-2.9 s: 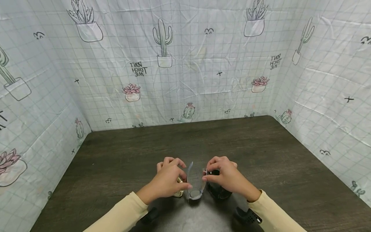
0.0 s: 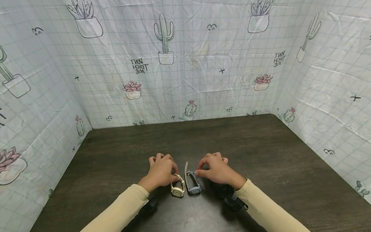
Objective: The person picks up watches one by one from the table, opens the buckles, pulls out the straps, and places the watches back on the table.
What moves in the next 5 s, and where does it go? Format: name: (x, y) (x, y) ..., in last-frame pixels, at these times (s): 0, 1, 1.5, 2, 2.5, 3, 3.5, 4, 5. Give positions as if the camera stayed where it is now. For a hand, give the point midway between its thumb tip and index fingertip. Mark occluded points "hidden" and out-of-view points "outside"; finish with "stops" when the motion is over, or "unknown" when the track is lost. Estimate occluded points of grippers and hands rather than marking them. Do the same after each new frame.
cream wristwatch: (178, 186) (182, 183) (186, 174) (191, 175) (193, 176) stops
left hand: (181, 178) (183, 174) (185, 167) (191, 169) (195, 175) (197, 175) (194, 176) stops
right hand: (199, 173) (188, 178) (189, 172) (195, 175) (197, 179) stops

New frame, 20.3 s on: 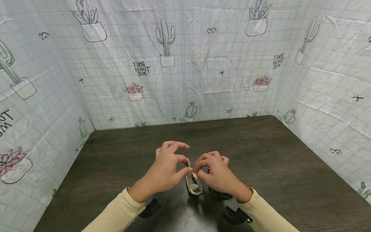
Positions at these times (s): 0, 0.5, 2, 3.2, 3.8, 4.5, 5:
cream wristwatch: (194, 181) (193, 181) (191, 178) (191, 176) (189, 177) (191, 174) (191, 174)
left hand: (194, 171) (194, 171) (193, 169) (191, 181) (187, 181) (192, 178) (191, 179)
right hand: (198, 174) (195, 176) (192, 177) (192, 176) (193, 174) (191, 173) (192, 171)

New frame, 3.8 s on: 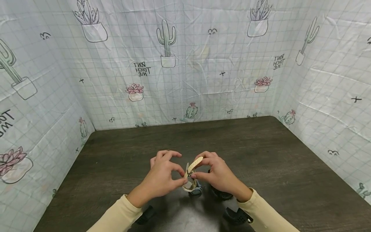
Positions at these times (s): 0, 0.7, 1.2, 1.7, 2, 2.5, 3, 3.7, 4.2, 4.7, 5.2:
right hand: (194, 175) (192, 174) (192, 171) (191, 174) (192, 172) (193, 170) (192, 172) (192, 176) (191, 172) (196, 165) (197, 166)

